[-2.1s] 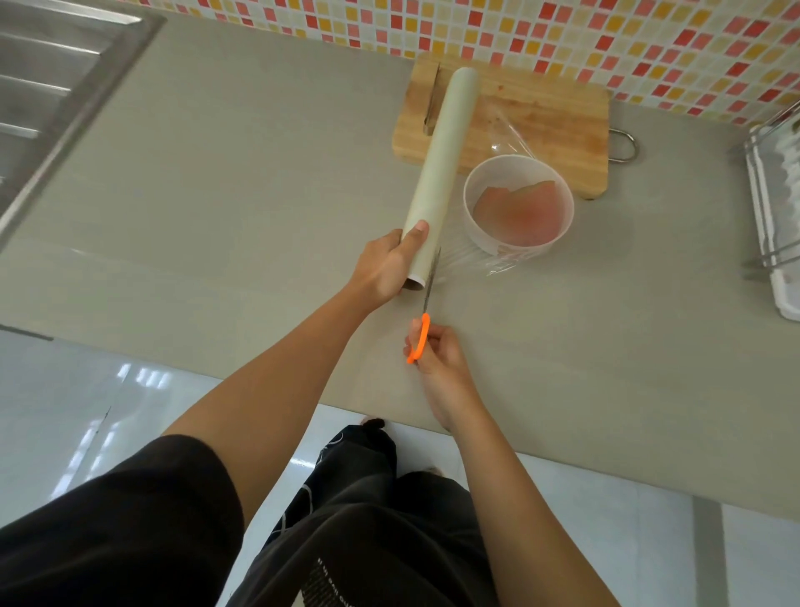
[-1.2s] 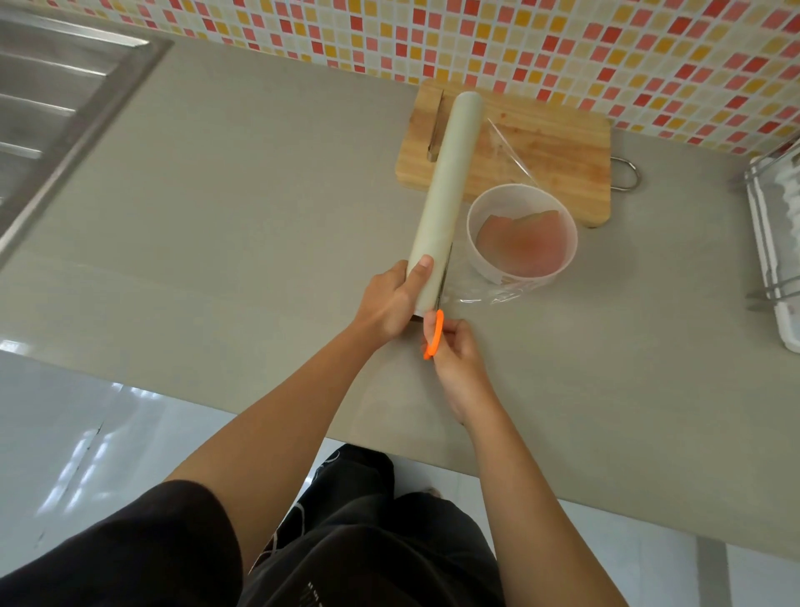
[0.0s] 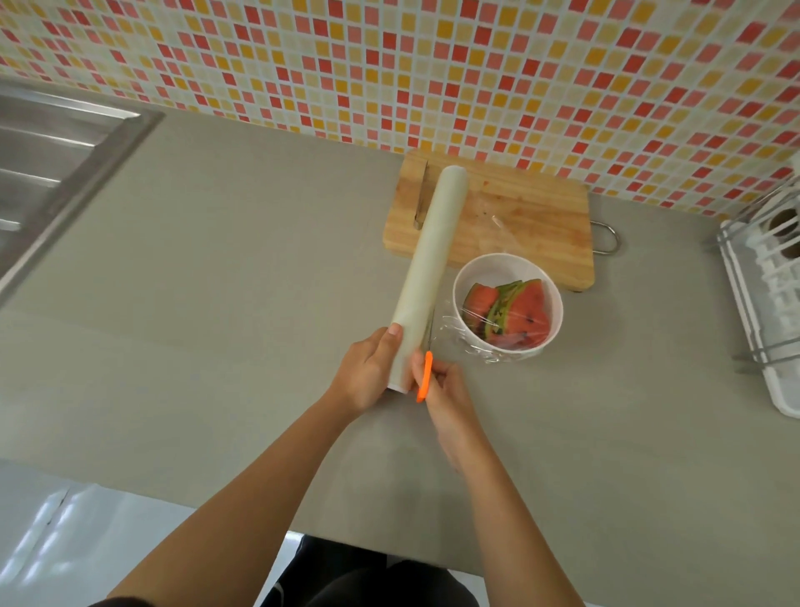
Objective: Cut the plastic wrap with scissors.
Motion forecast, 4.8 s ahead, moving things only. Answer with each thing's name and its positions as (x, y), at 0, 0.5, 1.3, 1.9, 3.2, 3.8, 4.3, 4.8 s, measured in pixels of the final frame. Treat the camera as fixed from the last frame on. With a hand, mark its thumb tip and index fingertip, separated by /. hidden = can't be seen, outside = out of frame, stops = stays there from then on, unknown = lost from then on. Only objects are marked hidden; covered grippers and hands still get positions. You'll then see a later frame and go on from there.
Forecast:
plastic wrap roll: (428, 274) (427, 275) (406, 285) (397, 285) (377, 282) (356, 281) (330, 282) (292, 281)
orange-handled scissors: (429, 354) (429, 324) (423, 301) (414, 291) (409, 269) (407, 237) (403, 230) (355, 288)
left hand: (395, 325)/(406, 353) (391, 323)/(400, 352) (361, 336)/(382, 351) (358, 328)/(377, 351) (324, 322)/(344, 344) (295, 317)/(310, 346) (265, 317)/(276, 349) (248, 315)/(266, 343)
right hand: (413, 359)/(413, 372) (414, 327)/(415, 342) (411, 302)/(408, 324) (400, 289)/(398, 315) (400, 265)/(399, 294) (403, 230)/(400, 249) (397, 225)/(380, 249) (345, 297)/(359, 309)

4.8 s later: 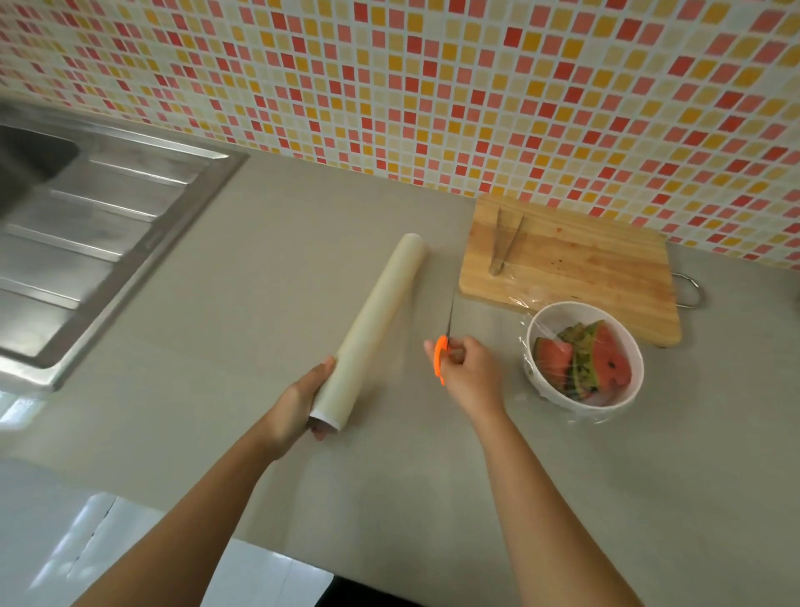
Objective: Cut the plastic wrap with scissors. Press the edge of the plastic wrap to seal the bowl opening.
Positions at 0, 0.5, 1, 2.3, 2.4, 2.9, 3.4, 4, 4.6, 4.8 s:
plastic wrap roll: (372, 325) (376, 331) (381, 336) stops
orange-handled scissors: (445, 340) (420, 380) (411, 391) (496, 395) stops
white bowl of watermelon slices: (584, 357) (584, 357) (584, 357) (582, 360) (572, 368) (556, 390) stops
clear plastic wrap sheet: (576, 349) (576, 349) (576, 349) (577, 352) (572, 360) (551, 387) (544, 385) (557, 383) stops
left hand: (337, 361)/(351, 389) (345, 368)/(339, 398) (350, 379)/(347, 369) (502, 334)/(513, 353) (492, 323)/(506, 347) (511, 311)/(517, 349) (474, 284)/(459, 307) (524, 316)/(490, 351) (517, 318)/(509, 335) (513, 306)/(511, 337)
right hand: (426, 345)/(439, 357) (408, 386)/(424, 382) (406, 396)/(421, 386) (676, 328)/(601, 342) (665, 356)/(588, 375) (612, 319)/(579, 347) (648, 320)/(618, 336) (614, 315)/(573, 336) (604, 320)/(587, 311) (594, 330)/(587, 320)

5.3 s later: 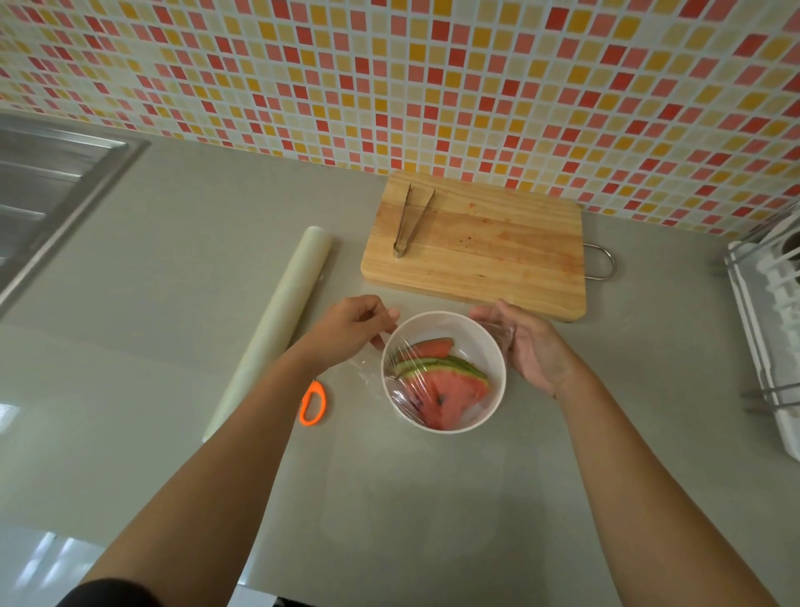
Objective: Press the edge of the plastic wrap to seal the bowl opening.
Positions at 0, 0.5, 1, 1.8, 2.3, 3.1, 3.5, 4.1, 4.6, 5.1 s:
left hand: (397, 310)/(386, 331) (398, 295)/(387, 321) (398, 309)/(389, 332) (391, 337)/(403, 312) (385, 338)/(402, 311) (346, 339)/(353, 332) (391, 355)/(371, 324) (387, 342)/(376, 312) (336, 348)/(389, 344) (397, 311)/(417, 338)
right hand: (492, 305)/(466, 317) (504, 300)/(473, 308) (518, 303)/(471, 305) (526, 312)/(484, 340) (526, 330)/(469, 324) (530, 340)/(492, 328) (522, 337)/(464, 343) (507, 348)/(490, 379) (516, 305)/(477, 323) (483, 325)/(465, 362)

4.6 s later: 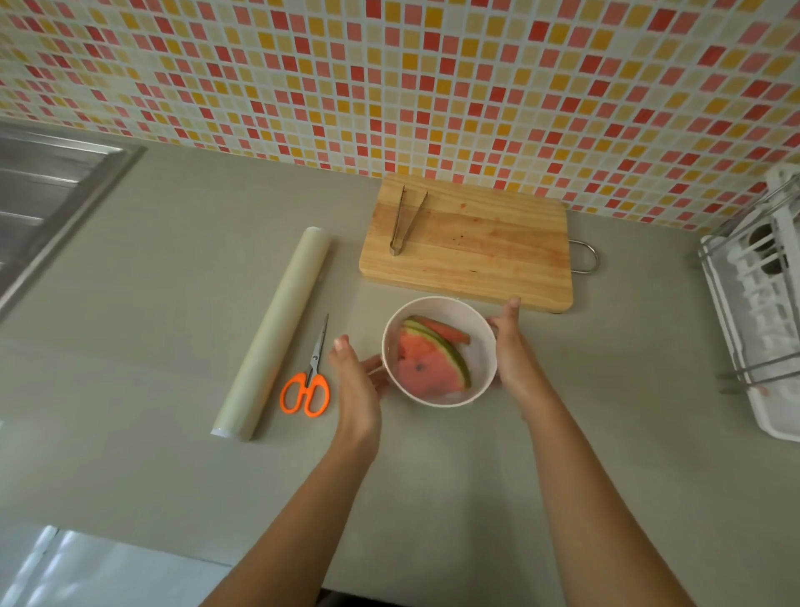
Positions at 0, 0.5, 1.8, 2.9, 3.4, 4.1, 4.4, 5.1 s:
white bowl of watermelon slices: (440, 352) (431, 363) stops
left hand: (340, 339)/(390, 334) (396, 304)/(416, 330) (410, 326)/(411, 325) (440, 311)/(439, 317) (450, 288)/(439, 306) (419, 294)/(413, 317) (404, 288)/(415, 332) (400, 299)/(418, 322)
right hand: (509, 293)/(472, 315) (478, 316)/(462, 351) (460, 312)/(454, 317) (464, 297)/(468, 305) (464, 296)/(463, 304) (482, 286)/(468, 300) (475, 296)/(449, 313) (460, 305)/(440, 311)

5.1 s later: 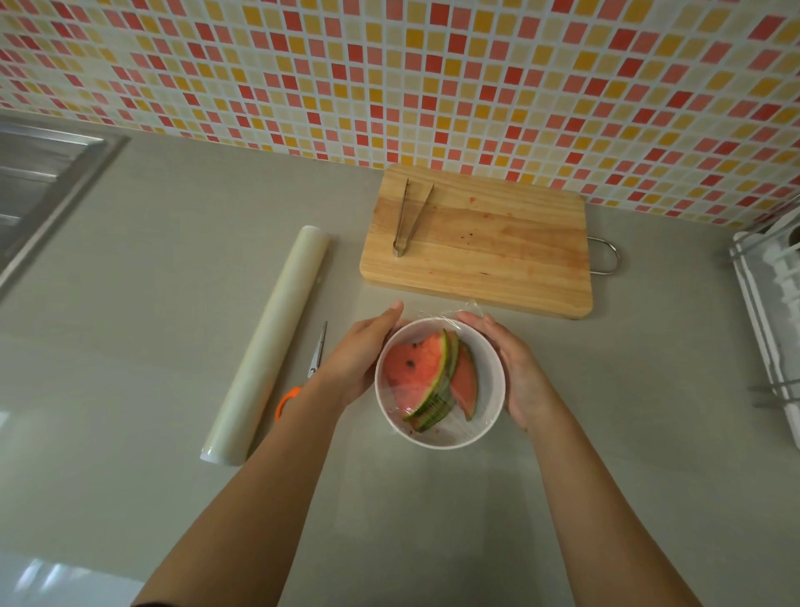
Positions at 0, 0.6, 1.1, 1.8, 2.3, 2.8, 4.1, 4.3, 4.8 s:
left hand: (404, 308)/(424, 333) (402, 301)/(408, 317) (410, 324)/(415, 326) (375, 338)/(387, 313) (410, 286)/(447, 314) (424, 290)/(445, 321) (378, 317)/(420, 316) (366, 313)/(428, 323) (392, 323)/(418, 334)
right hand: (471, 319)/(448, 322) (485, 310)/(454, 304) (508, 300)/(443, 318) (514, 306)/(504, 345) (507, 311)/(447, 316) (489, 303)/(448, 342) (521, 330)/(469, 324) (520, 328)/(458, 339) (522, 333)/(460, 342)

